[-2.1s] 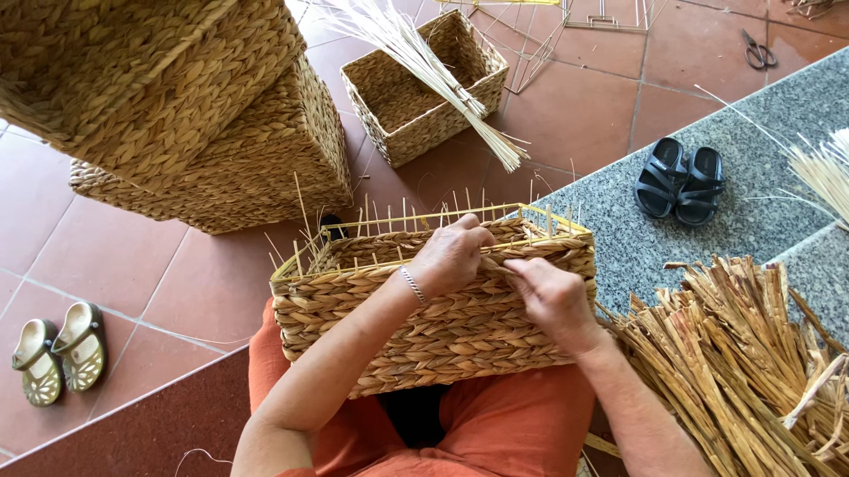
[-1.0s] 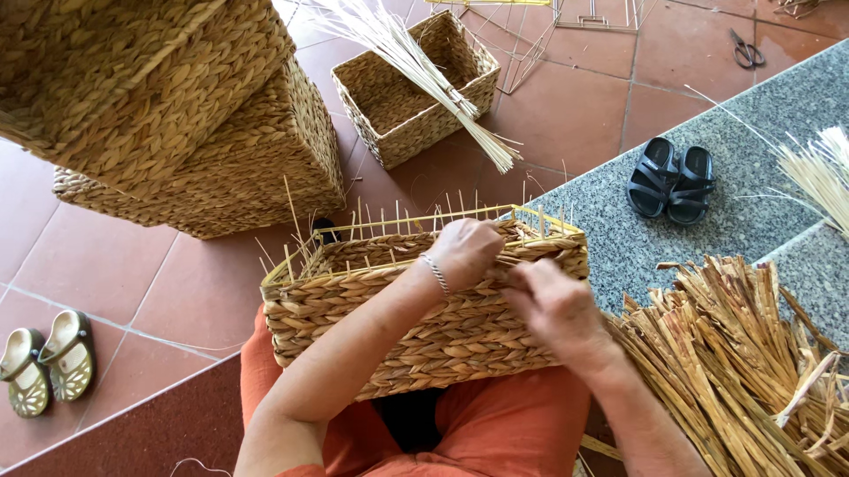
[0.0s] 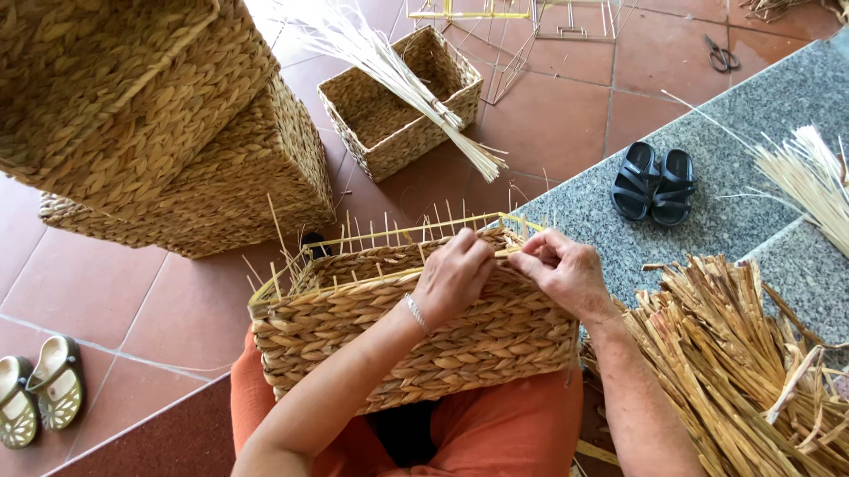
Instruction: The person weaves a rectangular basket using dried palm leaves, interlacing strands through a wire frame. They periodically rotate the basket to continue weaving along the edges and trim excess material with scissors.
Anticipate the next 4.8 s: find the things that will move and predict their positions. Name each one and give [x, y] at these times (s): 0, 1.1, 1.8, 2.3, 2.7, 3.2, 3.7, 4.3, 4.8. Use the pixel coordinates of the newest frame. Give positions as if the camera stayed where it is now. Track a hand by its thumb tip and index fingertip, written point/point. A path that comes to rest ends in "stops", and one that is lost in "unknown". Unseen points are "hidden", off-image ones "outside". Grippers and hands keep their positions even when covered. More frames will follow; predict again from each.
left hand: [492, 263]/[484, 257] [483, 259]/[490, 255] [507, 261]/[497, 258] [497, 255]/[491, 255] [492, 250]/[510, 240] [514, 278]/[519, 255] [513, 265]/[508, 263] [512, 242]/[518, 227] [527, 266]/[540, 245]
right hand: [515, 259]/[526, 255] [518, 286]/[522, 277] [522, 249]/[534, 249] [523, 276]/[541, 288] [523, 287]/[544, 277] [529, 259]/[541, 258] [539, 256]/[559, 268] [536, 272]/[553, 267] [560, 260]/[561, 253]

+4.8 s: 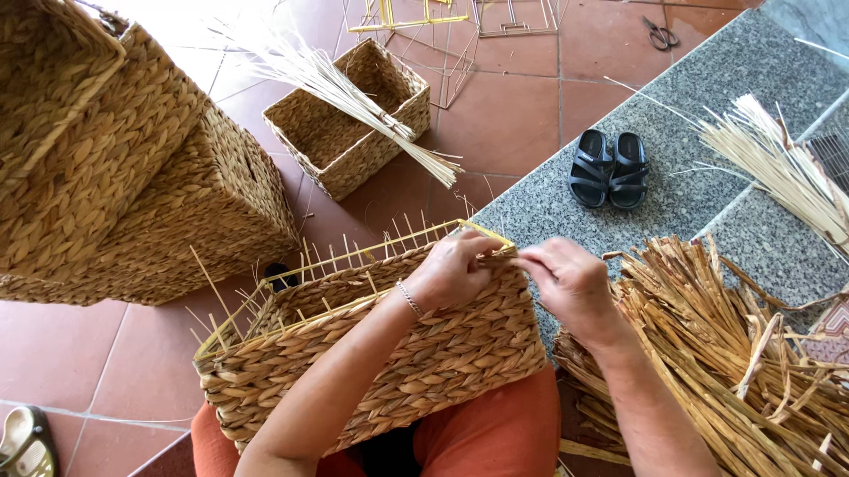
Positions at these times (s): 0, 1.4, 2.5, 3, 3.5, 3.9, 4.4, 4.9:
left hand: [489, 270]/[499, 247] [491, 252]/[483, 251] [490, 259]/[489, 258] [484, 258]/[493, 253] [484, 261]/[493, 256] [492, 257]/[495, 261] [493, 260]/[486, 262] [495, 249]/[488, 247]
right hand: [518, 261]/[519, 254] [548, 291]/[551, 279] [505, 279]/[497, 257] [511, 280]/[500, 259] [504, 275]/[496, 261] [519, 257]/[511, 256] [508, 260]/[503, 258] [510, 259]/[505, 258]

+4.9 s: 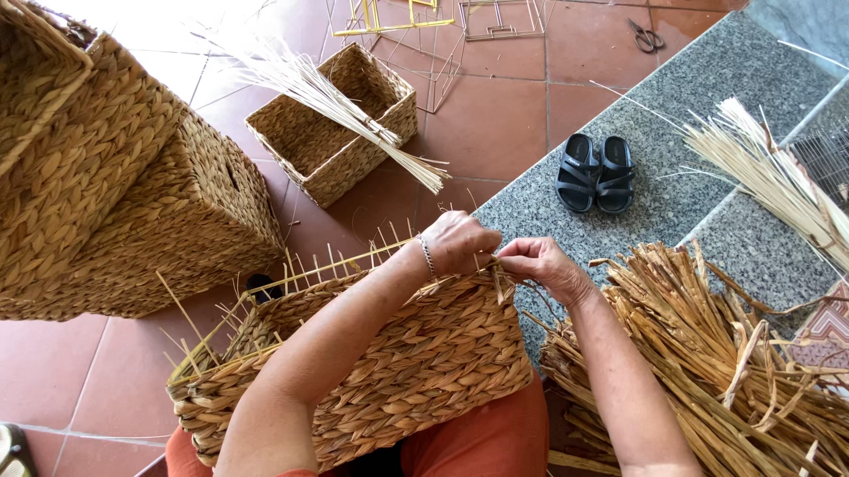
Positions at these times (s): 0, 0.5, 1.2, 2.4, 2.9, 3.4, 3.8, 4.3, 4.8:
unfinished woven basket with yellow wire rim: [349, 351] [351, 348] [355, 348] [404, 409] [426, 420] outside outside outside outside
left hand: [488, 251]/[481, 249] [487, 243]/[486, 252] [485, 276]/[483, 268] [385, 322]/[384, 328] outside/[253, 458] outside outside outside outside
right hand: [503, 261]/[499, 260] [517, 251]/[515, 254] [573, 230]/[579, 235] [624, 351]/[666, 311] [547, 457]/[599, 423] outside outside outside outside

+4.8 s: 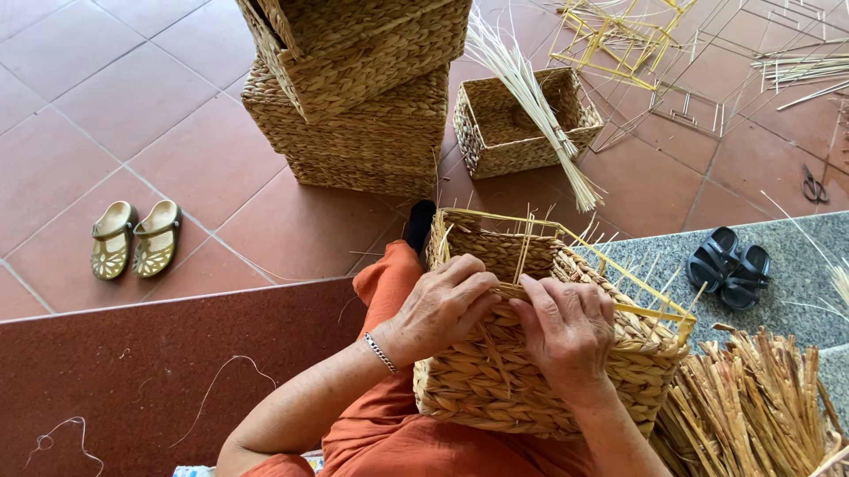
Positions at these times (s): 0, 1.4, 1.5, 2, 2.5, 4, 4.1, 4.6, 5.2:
unfinished woven basket with yellow wire rim: [544, 327] [556, 330] [556, 330] [557, 330] [552, 326] [558, 312] [558, 312] [563, 313] [566, 315]
left hand: [496, 299]/[496, 283] [502, 329]/[531, 299] [518, 324]/[516, 298] [498, 311]/[515, 298] [521, 292]/[518, 285] [509, 243]/[515, 243] [517, 274]/[531, 276] [531, 302]/[544, 307] [564, 304]/[561, 312]
right hand: [514, 297]/[528, 275] [554, 310]/[575, 312] [565, 291]/[587, 299] [538, 298]/[560, 301] [539, 322]/[557, 308] [527, 316]/[540, 296] [528, 319]/[542, 299] [531, 317]/[549, 302] [558, 318]/[572, 316]

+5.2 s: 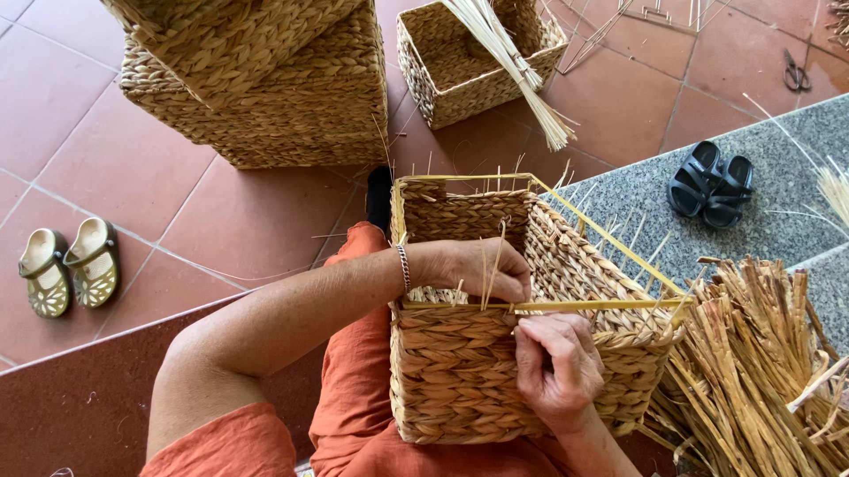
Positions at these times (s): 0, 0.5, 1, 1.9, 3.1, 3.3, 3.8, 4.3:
left hand: [524, 297]/[523, 303] [521, 301]/[543, 277] [537, 267]/[553, 260] [485, 325]/[494, 309] [503, 307]/[498, 300] [496, 303]/[493, 296] [491, 316]/[492, 303] [487, 250]/[493, 249]
right hand: [515, 325]/[528, 324] [523, 318]/[540, 308] [512, 317]/[524, 314] [513, 311]/[520, 307] [554, 313]/[557, 313] [524, 314]/[530, 301] [516, 298]/[533, 300] [515, 294]/[535, 289]

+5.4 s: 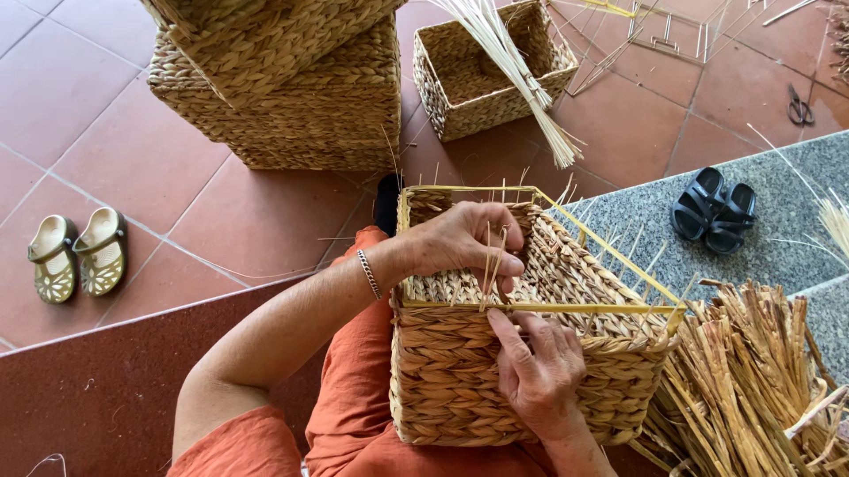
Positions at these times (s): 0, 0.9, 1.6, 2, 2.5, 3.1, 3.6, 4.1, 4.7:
unfinished woven basket with yellow wire rim: [524, 318] [523, 318] [522, 321] [521, 318] [516, 319] [512, 320] [512, 327] stops
left hand: [517, 265]/[520, 251] [484, 307]/[489, 309] [493, 311]/[496, 307] [490, 295]/[501, 298] [483, 319]/[480, 301] [460, 321]/[456, 307] [462, 314]/[459, 307] stops
right hand: [508, 334]/[499, 311] [504, 336]/[493, 321] [503, 333]/[502, 324] [496, 323]/[505, 314] [535, 335]/[533, 333] [522, 325]/[532, 320] [488, 332]/[493, 325] [474, 331]/[472, 321] [470, 330]/[465, 310]

